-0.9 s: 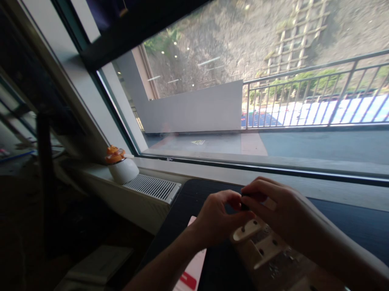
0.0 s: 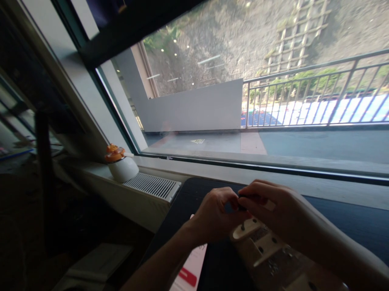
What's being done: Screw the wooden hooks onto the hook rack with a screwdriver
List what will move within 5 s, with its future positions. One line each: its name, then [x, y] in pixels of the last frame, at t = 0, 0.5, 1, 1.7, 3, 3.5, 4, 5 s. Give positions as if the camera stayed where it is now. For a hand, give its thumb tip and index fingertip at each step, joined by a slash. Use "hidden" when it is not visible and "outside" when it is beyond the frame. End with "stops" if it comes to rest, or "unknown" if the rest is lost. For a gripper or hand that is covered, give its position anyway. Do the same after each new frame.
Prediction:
left hand: [257, 217]/[243, 214] [254, 215]/[250, 212] [254, 216]/[252, 219] [251, 212]/[239, 215] [254, 218]/[246, 223] [249, 213]/[239, 213] [254, 224]/[247, 222] [250, 215]/[251, 218]
right hand: [241, 200]/[239, 203] [242, 197]/[245, 202] [240, 200]/[244, 205] [245, 199]/[241, 200] [238, 204]/[241, 208] [240, 202]/[237, 203] [237, 205]/[229, 204] [239, 201]/[230, 201]

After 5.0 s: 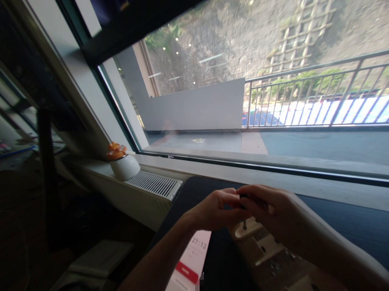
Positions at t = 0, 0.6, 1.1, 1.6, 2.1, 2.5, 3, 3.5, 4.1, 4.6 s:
black-handled screwdriver: [243, 201] [246, 205] [248, 216] [240, 221] [241, 227] [240, 232] [248, 227] [256, 219] [268, 186] [280, 151]
wooden hook rack: [268, 253] [268, 253] [268, 253] [264, 260] [266, 268] [265, 269] [269, 270] [281, 259] [252, 196] [254, 207]
left hand: [253, 214]/[253, 217] [255, 216]/[255, 216] [244, 254]/[243, 220] [238, 270]/[224, 251] [240, 273]/[223, 254] [241, 273]/[225, 254] [243, 289]/[233, 256] [261, 246]/[254, 232] [244, 184]/[233, 163] [255, 194]/[248, 175]
right hand: [242, 200]/[233, 200] [242, 198]/[240, 200] [249, 208]/[245, 211] [244, 223]/[246, 230] [243, 223]/[248, 228] [236, 222]/[246, 233] [246, 219]/[253, 229] [256, 205]/[260, 216] unknown

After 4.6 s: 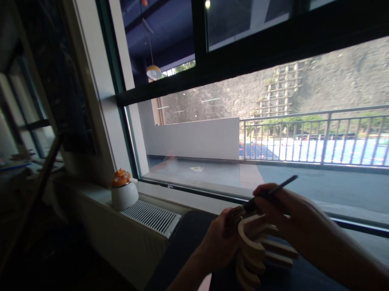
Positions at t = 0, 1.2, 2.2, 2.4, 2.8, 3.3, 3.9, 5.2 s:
black-handled screwdriver: [265, 196] [262, 220] [256, 214] [253, 217] [250, 218] [237, 233] [242, 245] [236, 242]
wooden hook rack: [252, 245] [244, 224] [236, 204] [235, 208] [233, 211] [235, 215] [230, 213] [228, 212]
left hand: [252, 232]/[245, 213] [230, 211]/[227, 199] [223, 205]/[216, 194] [226, 207]/[216, 197] [215, 209]/[222, 203] [217, 212]/[216, 205] [224, 222]/[218, 208] [220, 216]/[213, 206]
right hand: [257, 200]/[254, 199] [262, 222]/[248, 203] [253, 217]/[246, 207] [251, 217]/[244, 210] [247, 217]/[237, 211] [240, 235]/[231, 234] [246, 247]/[238, 250] [252, 252]/[236, 244]

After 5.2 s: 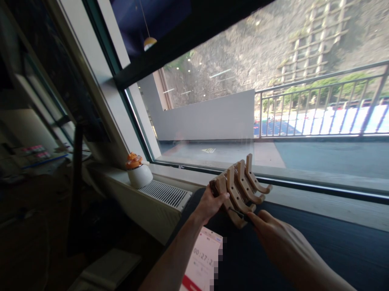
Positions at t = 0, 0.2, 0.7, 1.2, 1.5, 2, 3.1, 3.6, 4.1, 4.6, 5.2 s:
black-handled screwdriver: [247, 217] [247, 216] [249, 218] [249, 222] [250, 226] [249, 223] [250, 225] [249, 222] [252, 226] [248, 220] [245, 219]
right hand: [265, 228]/[247, 219] [266, 230]/[242, 216] [264, 230]/[243, 215] [257, 228]/[250, 232] [256, 229]/[248, 228] [256, 228]/[250, 233] [250, 226]/[248, 235] [257, 228]/[251, 232] [256, 230]/[248, 225] [250, 223]/[250, 231] [259, 232]/[243, 227]

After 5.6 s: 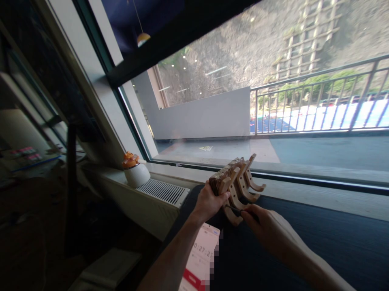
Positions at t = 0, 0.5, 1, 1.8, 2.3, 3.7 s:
left hand: [228, 193]/[218, 183] [227, 193]/[217, 182] [227, 192]/[217, 182] [228, 193]/[218, 182] [228, 193]/[217, 182] [231, 197]/[216, 169]
right hand: [245, 211]/[245, 220] [252, 221]/[242, 225] [244, 214]/[243, 222] [246, 209]/[246, 216] [246, 214]/[246, 217] [250, 218]/[242, 218]

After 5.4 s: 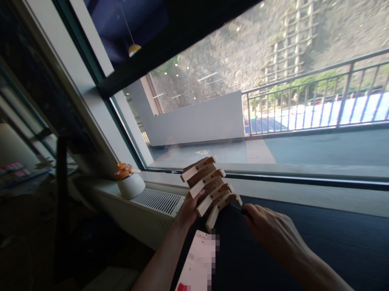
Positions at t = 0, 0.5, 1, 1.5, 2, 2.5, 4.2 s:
black-handled screwdriver: [243, 210] [239, 209] [240, 209] [246, 214] [244, 214] [243, 212] [256, 212]
right hand: [251, 213]/[248, 217] [246, 216]/[242, 213] [250, 215]/[242, 213] [247, 217]/[247, 216] [249, 218]/[249, 224] [251, 219]/[248, 224] [253, 212]/[244, 209]

